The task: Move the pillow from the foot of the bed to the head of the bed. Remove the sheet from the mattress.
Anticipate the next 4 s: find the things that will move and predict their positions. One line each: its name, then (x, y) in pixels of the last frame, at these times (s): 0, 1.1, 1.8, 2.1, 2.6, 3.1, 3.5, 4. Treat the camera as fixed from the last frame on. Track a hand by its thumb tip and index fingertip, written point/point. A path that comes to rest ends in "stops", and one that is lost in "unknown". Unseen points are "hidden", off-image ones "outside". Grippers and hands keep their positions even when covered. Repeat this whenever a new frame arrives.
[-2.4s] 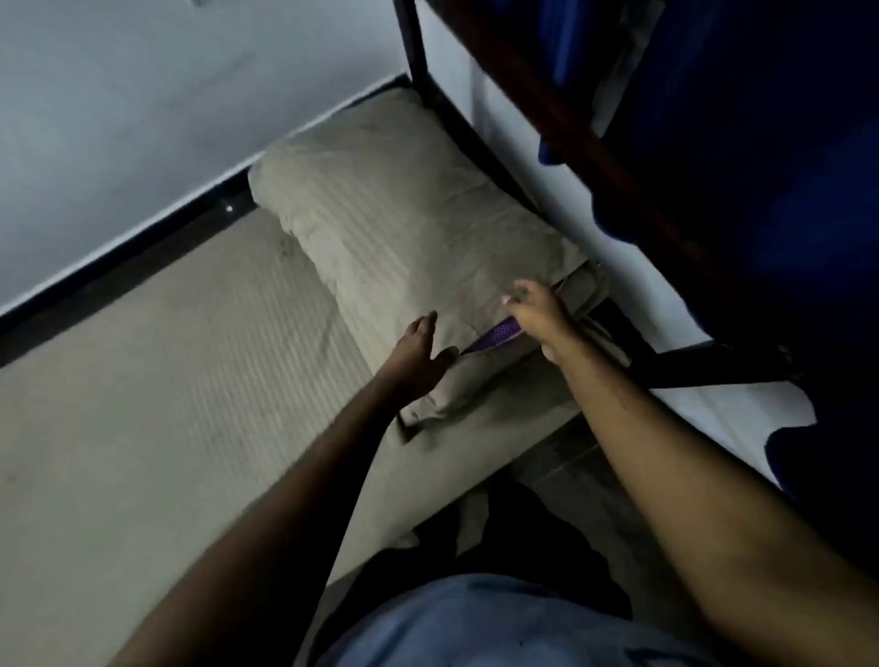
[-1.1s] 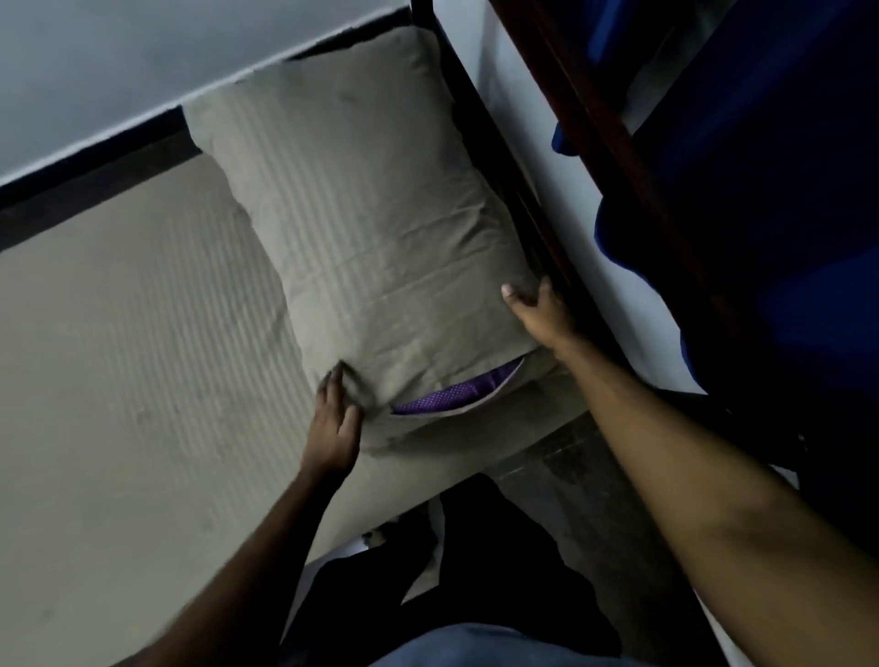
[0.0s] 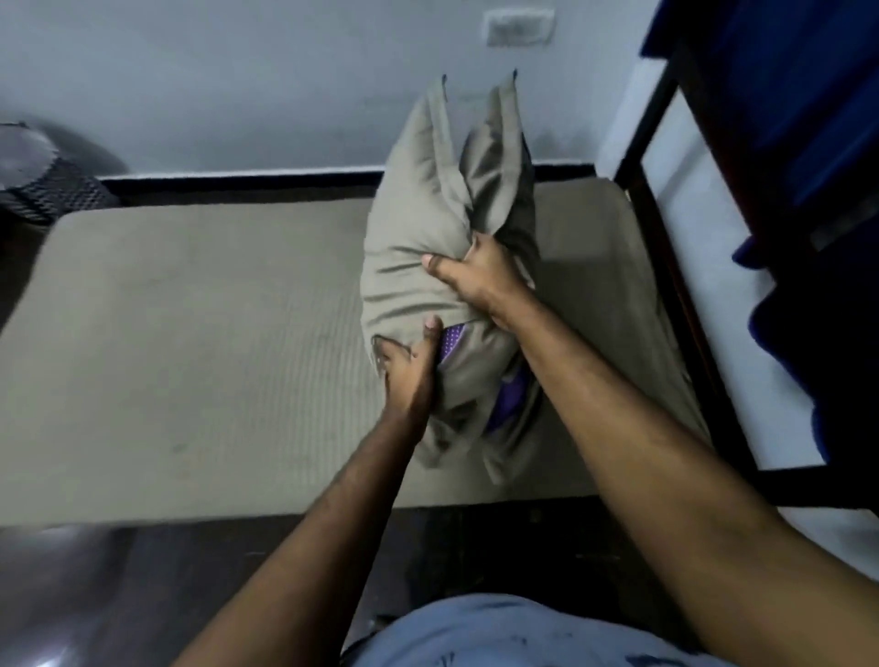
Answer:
pair of beige pillows: (446, 268) outside outside outside (98, 328) stops
left hand: (435, 313)/(379, 330) outside outside outside outside outside (7, 477)/(64, 419) (312, 613)/(352, 540)
right hand: (421, 259)/(442, 248) outside outside outside outside/(24, 368) outside (86, 479)/(130, 467) (403, 606)/(400, 607)

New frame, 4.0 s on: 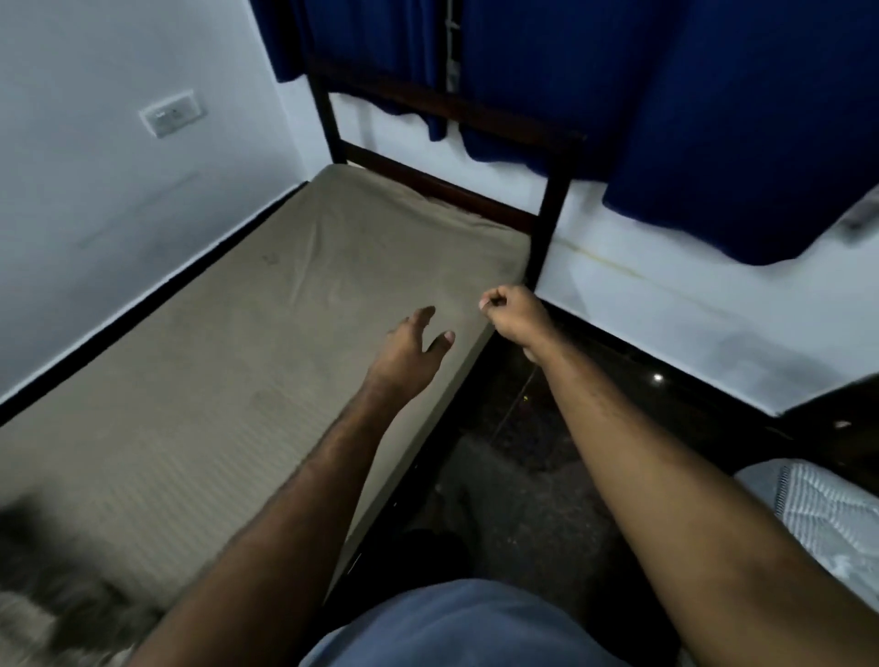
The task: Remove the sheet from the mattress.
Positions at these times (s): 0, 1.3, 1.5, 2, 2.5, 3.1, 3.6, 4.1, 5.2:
beige striped bed sheet: (247, 378) (247, 378) (247, 378) (247, 378) (247, 378) (433, 250) (413, 242) (381, 201) (345, 187)
left hand: (452, 332)/(430, 308) (509, 255)/(494, 255) (508, 265)/(492, 266) (521, 277)/(501, 264) (512, 275)/(501, 262) (514, 252)/(509, 255) (504, 251)/(508, 251) (484, 210)/(487, 208) (431, 180)/(404, 188)
right hand: (479, 304)/(479, 309) (520, 254)/(522, 270) (526, 253)/(527, 262) (523, 251)/(523, 260) (525, 256)/(529, 258) (527, 257)/(526, 257) (524, 253)/(524, 258) (505, 217)/(506, 214) (401, 108)/(395, 93)

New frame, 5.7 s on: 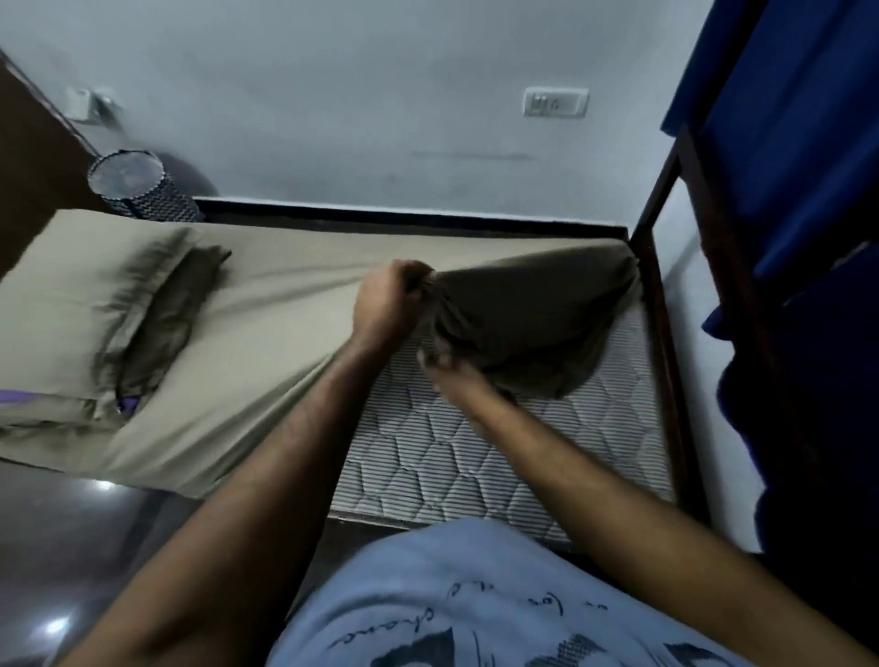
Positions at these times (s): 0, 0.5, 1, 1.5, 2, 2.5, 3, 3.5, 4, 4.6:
beige striped bed sheet: (323, 316) (253, 313) (244, 309) (259, 295) (223, 286) (194, 293) (262, 328) (272, 348) (225, 338) (173, 340)
left hand: (430, 287)/(435, 282) (290, 307)/(302, 306) (224, 367)/(229, 374) (129, 353)/(137, 359) (53, 422)/(74, 417) (4, 427)/outside (77, 457)/(78, 452) (118, 458)/(118, 454) (93, 472)/(122, 463) outside
right hand: (414, 352)/(427, 358) (331, 309)/(324, 312) (346, 282)/(325, 287) (159, 337)/(130, 376) (83, 341)/(53, 374) outside (147, 429)/(158, 421) (181, 426)/(204, 389) (111, 449)/(112, 451) outside

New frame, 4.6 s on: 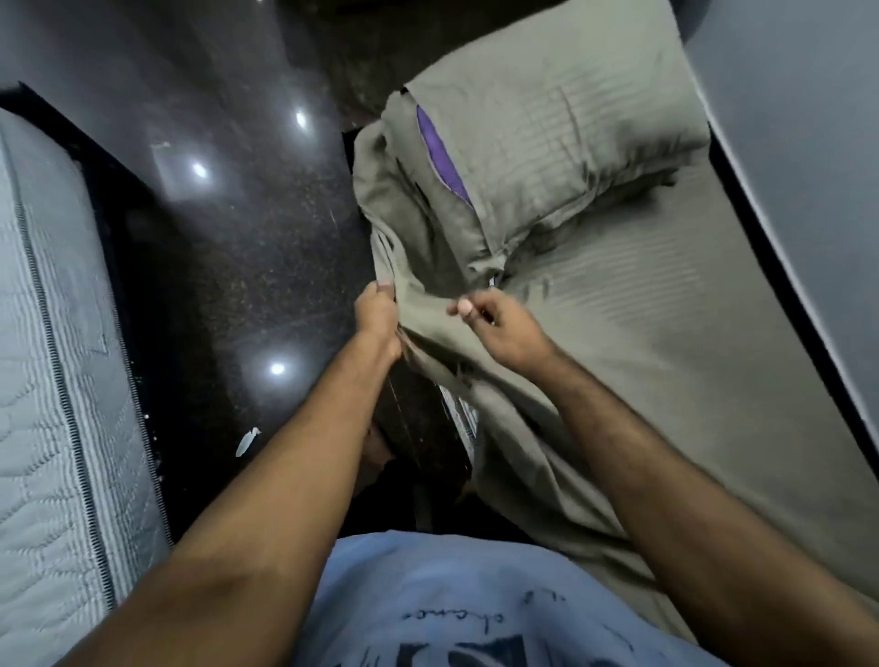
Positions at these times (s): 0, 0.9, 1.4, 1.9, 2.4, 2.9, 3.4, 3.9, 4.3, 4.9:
beige striped bed sheet: (652, 358) (596, 215) (639, 207) (604, 241) (576, 185) (663, 362) stops
left hand: (393, 287)/(405, 286) (398, 256)/(404, 270) (379, 170)/(388, 190) (426, 140)/(421, 141) (385, 99)/(379, 111) outside outside outside outside outside
right hand: (457, 302)/(450, 317) (430, 196)/(433, 195) (430, 158)/(435, 173) (441, 168)/(441, 178) (421, 77)/(419, 88) outside/(438, 14) outside outside outside outside

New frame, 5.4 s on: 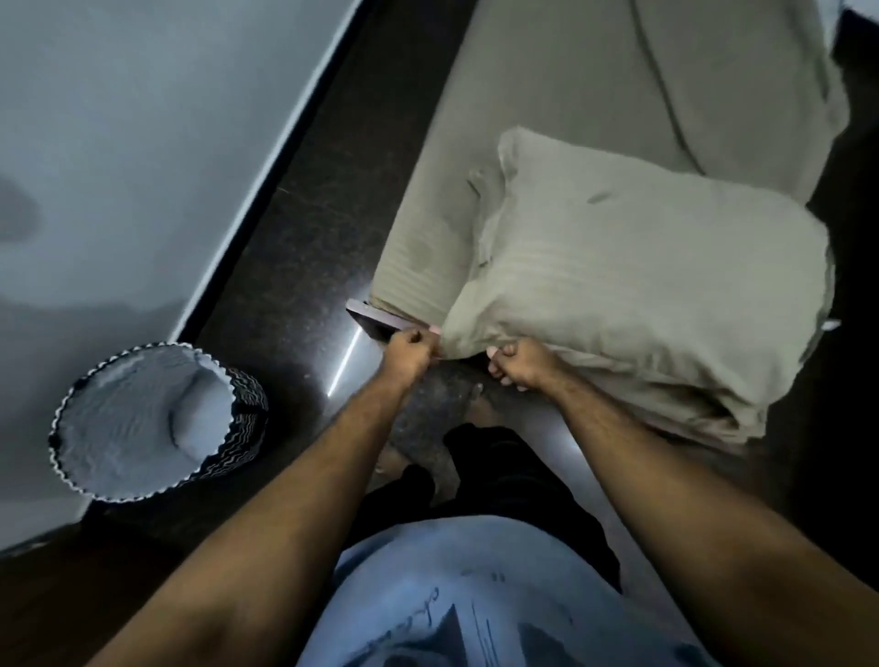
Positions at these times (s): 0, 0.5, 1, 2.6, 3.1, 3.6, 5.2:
pair of beige pillows: (646, 268) (655, 267) (652, 267) (616, 264) stops
beige striped bed sheet: (618, 83) (618, 83) (423, 206) (567, 352) (533, 346) (429, 210) outside
left hand: (437, 332)/(440, 347) (541, 247)/(556, 262) (533, 237)/(545, 249) (531, 334)/(546, 337) (517, 332)/(524, 345) (369, 332)/(380, 335) (343, 123)/(353, 127)
right hand: (490, 351)/(493, 376) (573, 362)/(554, 376) (583, 371)/(566, 397) (597, 362)/(591, 366) unknown

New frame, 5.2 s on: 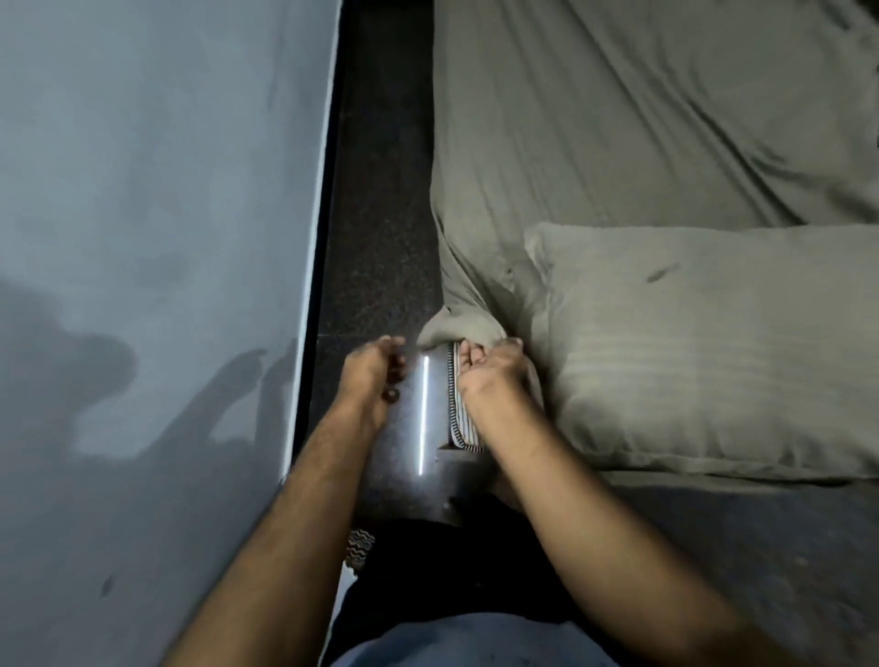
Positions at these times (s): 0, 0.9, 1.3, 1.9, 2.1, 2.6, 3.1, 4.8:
beige striped bed sheet: (618, 124) (465, 55) (457, 49) (528, 26) outside outside outside outside
left hand: (394, 342)/(407, 345) (341, 253)/(337, 273) (331, 246)/(339, 260) (349, 179)/(346, 208) (367, 142)/(377, 181) (410, 112)/(426, 107) (361, 66)/(361, 78) outside
right hand: (503, 324)/(479, 335) (385, 210)/(359, 211) (312, 188)/(357, 222) (389, 189)/(404, 184) (407, 164)/(410, 166) (421, 154)/(417, 165) (382, 47)/(407, 44) outside

